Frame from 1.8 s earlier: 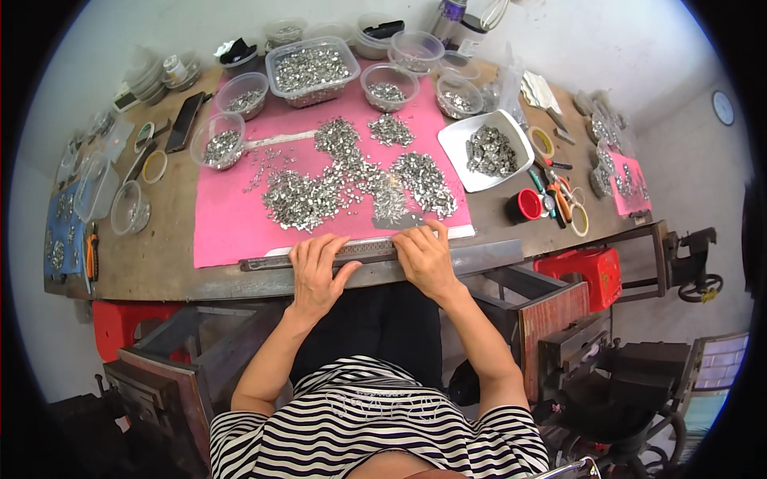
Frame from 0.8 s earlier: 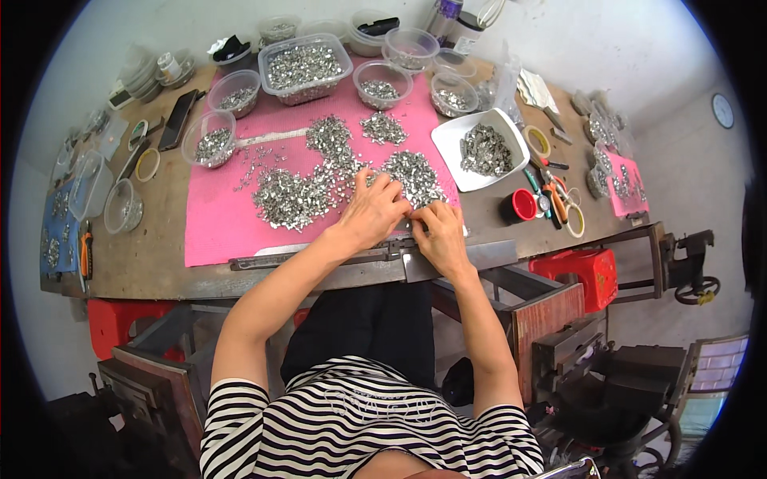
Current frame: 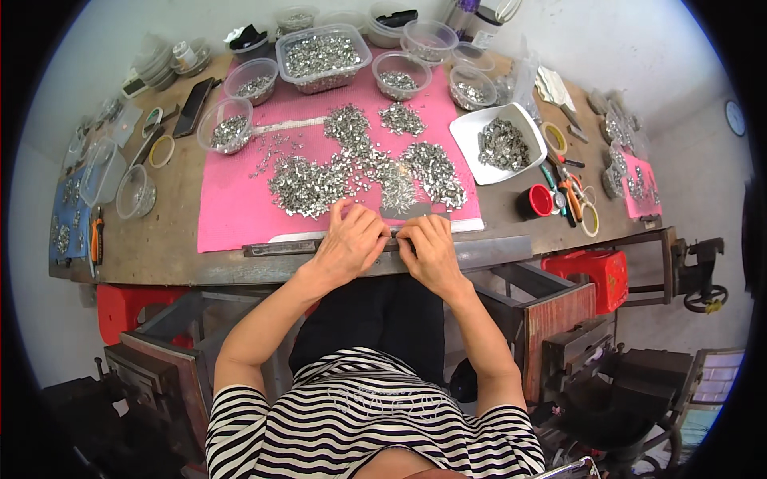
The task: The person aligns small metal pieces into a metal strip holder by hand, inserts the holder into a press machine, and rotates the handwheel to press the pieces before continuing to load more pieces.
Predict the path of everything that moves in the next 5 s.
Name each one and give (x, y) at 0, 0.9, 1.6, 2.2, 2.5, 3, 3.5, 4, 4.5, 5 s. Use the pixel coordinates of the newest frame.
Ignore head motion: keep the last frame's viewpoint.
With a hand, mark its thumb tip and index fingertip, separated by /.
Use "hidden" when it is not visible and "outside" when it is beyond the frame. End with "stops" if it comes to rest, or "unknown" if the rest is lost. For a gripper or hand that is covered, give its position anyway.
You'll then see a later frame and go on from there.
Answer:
left hand: (383, 239)/(383, 233) (366, 232)/(366, 221) (363, 232)/(364, 225) (299, 331)/(300, 341) outside unknown
right hand: (402, 241)/(404, 235) (425, 218)/(428, 215) (392, 241)/(389, 235) (376, 455)/(350, 433) (390, 469)/(374, 466) (470, 202)/(462, 191) (448, 168)/(448, 161) (450, 168)/(451, 164) (461, 185)/(462, 181) (446, 211)/(451, 209)

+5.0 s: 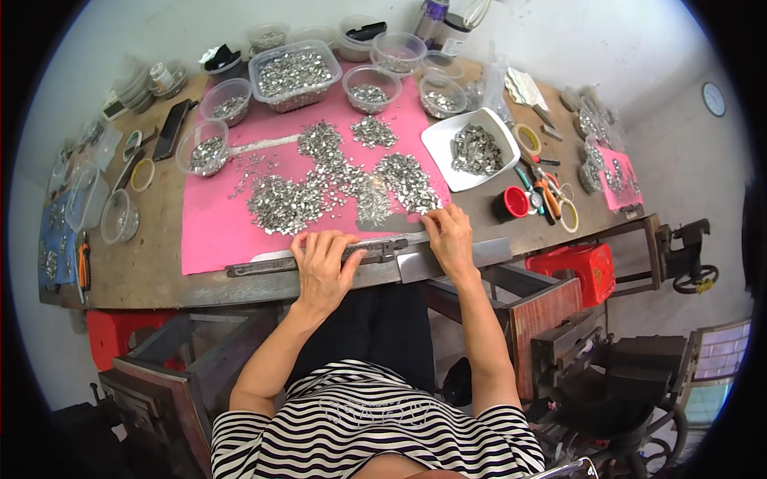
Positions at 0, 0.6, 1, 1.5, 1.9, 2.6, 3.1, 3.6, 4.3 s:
left hand: (360, 253)/(352, 240) (343, 253)/(341, 248) (345, 253)/(342, 248) (323, 237)/(319, 216) (307, 231)/(306, 226) (319, 226)/(315, 224) (317, 229)/(314, 225) (325, 258)/(322, 254) (324, 219)/(323, 214)
right hand: (424, 220)/(428, 218) (391, 245)/(395, 241) (390, 260)/(384, 247) (363, 229)/(359, 221) (349, 217)/(347, 212) (347, 221)/(346, 216) (343, 257)/(341, 250) (347, 224)/(346, 220) (340, 215)/(340, 210)

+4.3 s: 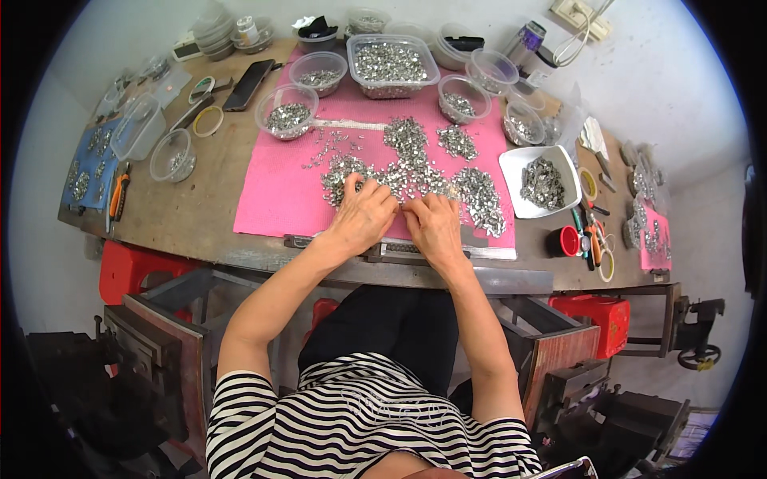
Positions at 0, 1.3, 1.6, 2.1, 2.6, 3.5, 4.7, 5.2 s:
left hand: (392, 212)/(392, 207) (402, 260)/(396, 228) (383, 220)/(383, 214) (391, 215)/(388, 211) (388, 222)/(387, 219) (400, 245)/(399, 240) (403, 252)/(407, 245) (381, 215)/(382, 210)
right hand: (407, 213)/(409, 208) (420, 224)/(416, 217) (406, 219)/(403, 214) (404, 223)/(409, 222) (410, 250)/(416, 247) (414, 256)/(416, 249) (421, 239)/(423, 233) (400, 215)/(398, 210)

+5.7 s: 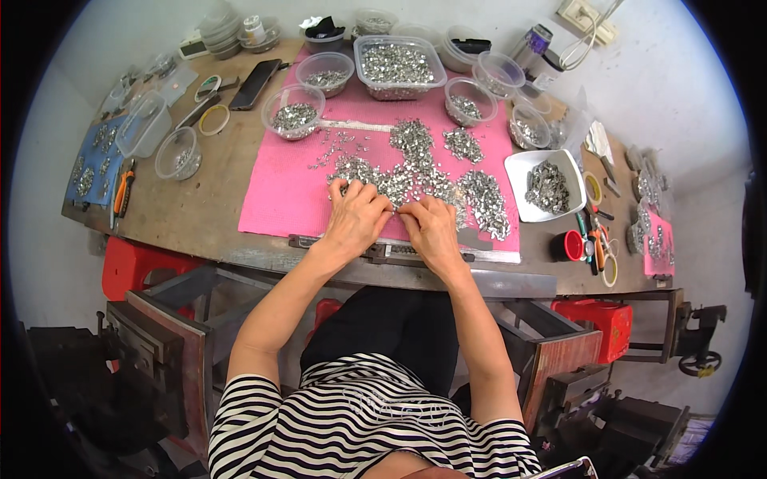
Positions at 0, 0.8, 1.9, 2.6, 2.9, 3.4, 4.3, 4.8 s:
left hand: (386, 213)/(387, 208) (381, 208)/(379, 206) (380, 222)/(378, 221) (371, 227)/(372, 223) (372, 228)/(372, 224) (376, 228)/(375, 225) (418, 251)/(419, 246) (401, 254)/(390, 233)
right hand: (404, 216)/(404, 211) (411, 221)/(411, 217) (429, 258)/(431, 252) (397, 218)/(398, 215) (429, 237)/(432, 234) (433, 255)/(434, 251) (456, 251)/(460, 247) (445, 256)/(454, 248)

